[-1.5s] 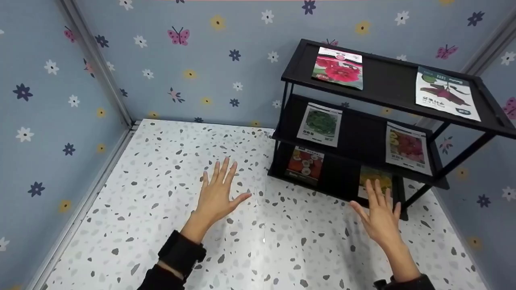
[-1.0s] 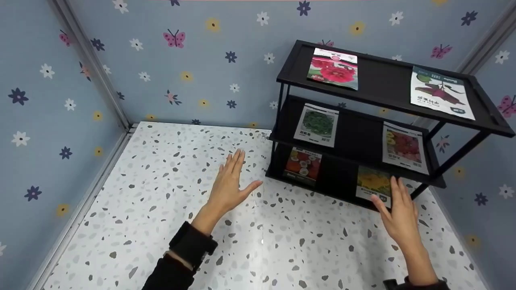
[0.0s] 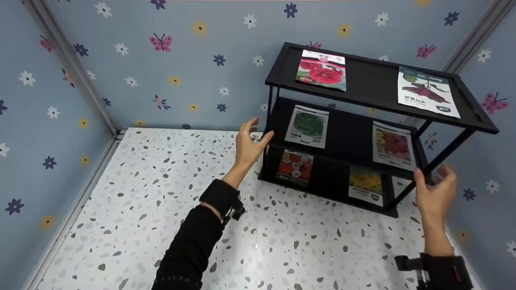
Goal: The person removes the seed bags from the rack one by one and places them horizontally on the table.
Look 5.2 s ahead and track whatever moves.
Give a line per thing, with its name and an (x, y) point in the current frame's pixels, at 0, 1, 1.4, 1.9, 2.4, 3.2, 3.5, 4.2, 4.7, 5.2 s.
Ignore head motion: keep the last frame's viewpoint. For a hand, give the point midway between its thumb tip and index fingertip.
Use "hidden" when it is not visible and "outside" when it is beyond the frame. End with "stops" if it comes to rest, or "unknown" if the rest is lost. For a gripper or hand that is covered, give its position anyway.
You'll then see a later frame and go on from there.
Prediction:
black three-tier rack: (351, 136) (351, 136) (350, 135) (349, 136) (339, 138) (342, 136) (331, 133) (325, 132) stops
left hand: (260, 122) (269, 98) (268, 98) (263, 99) (252, 104) (252, 105) (240, 103) (233, 103) (229, 103) (225, 108)
right hand: (424, 164) (434, 147) (432, 148) (439, 148) (431, 148) (429, 148) (415, 143) (406, 140) (402, 139) (402, 146)

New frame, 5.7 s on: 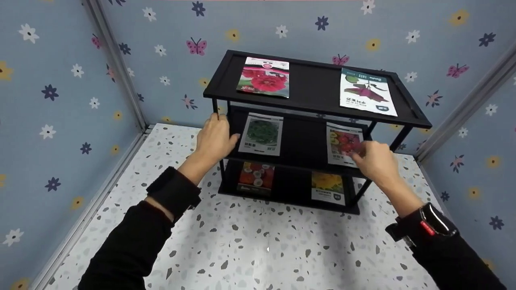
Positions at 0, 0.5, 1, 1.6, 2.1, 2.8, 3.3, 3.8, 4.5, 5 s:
pink flower seed bag: (264, 77) (264, 77) (264, 77) (265, 76) (269, 77) (275, 70) (288, 76) (297, 113) (296, 157) (292, 175)
left hand: (226, 122) (240, 110) (247, 84) (245, 68) (242, 66) (253, 71) (265, 86) (274, 131) (272, 177) (269, 193)
right hand: (348, 150) (316, 130) (292, 90) (287, 73) (290, 76) (291, 77) (308, 89) (318, 131) (313, 177) (307, 194)

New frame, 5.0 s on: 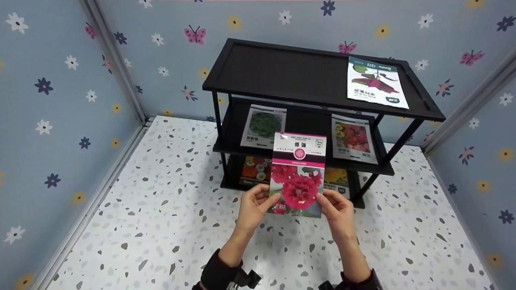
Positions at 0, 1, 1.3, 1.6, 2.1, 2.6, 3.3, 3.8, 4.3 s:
pink flower seed bag: (298, 174) (298, 182) (295, 182) (296, 183) (292, 191) (289, 203) (296, 200) (295, 188) (292, 188)
left hand: (272, 189) (277, 202) (282, 205) (282, 206) (270, 210) (265, 218) (269, 211) (274, 198) (279, 198)
right hand: (311, 190) (307, 198) (306, 200) (303, 202) (317, 191) (321, 188) (320, 193) (320, 188) (315, 190)

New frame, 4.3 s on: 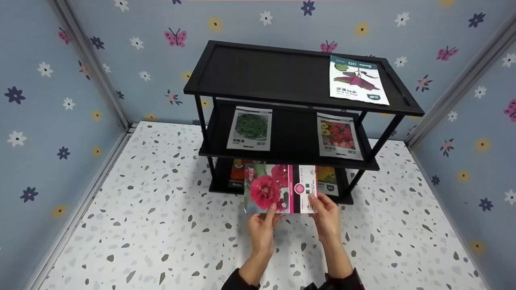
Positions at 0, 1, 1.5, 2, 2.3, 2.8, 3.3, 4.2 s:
pink flower seed bag: (281, 188) (284, 207) (283, 198) (282, 197) (287, 202) (291, 213) (288, 213) (241, 222)
left hand: (269, 199) (265, 210) (272, 209) (271, 211) (270, 213) (271, 222) (263, 217) (218, 225)
right hand: (303, 190) (310, 197) (311, 198) (307, 202) (306, 206) (305, 212) (301, 213) (307, 215)

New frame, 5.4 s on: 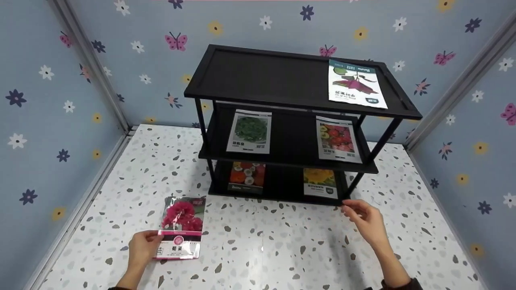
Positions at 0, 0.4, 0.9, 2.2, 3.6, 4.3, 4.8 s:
white and teal seed bag with purple leaves: (356, 82) (356, 82) (356, 82) (356, 82) (357, 82) (351, 85) (345, 84)
left hand: (155, 230) (150, 231) (162, 218) (301, 142) (335, 77) (326, 77) (313, 81)
right hand: (338, 201) (346, 189) (359, 174) (378, 118) (378, 79) (370, 87) (360, 87)

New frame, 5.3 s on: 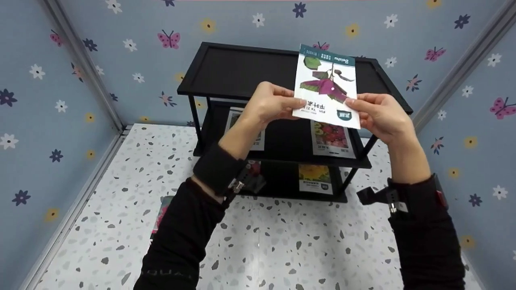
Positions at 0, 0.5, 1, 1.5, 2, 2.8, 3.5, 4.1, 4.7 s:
white and teal seed bag with purple leaves: (327, 85) (310, 117) (295, 152) (287, 176) (283, 194) (284, 187) (281, 192) (279, 210) (279, 197)
left hand: (298, 97) (281, 140) (266, 174) (261, 195) (257, 209) (265, 207) (267, 209) (258, 219) (256, 207)
right hand: (339, 98) (326, 131) (312, 166) (301, 188) (295, 202) (293, 200) (293, 201) (310, 196) (309, 196)

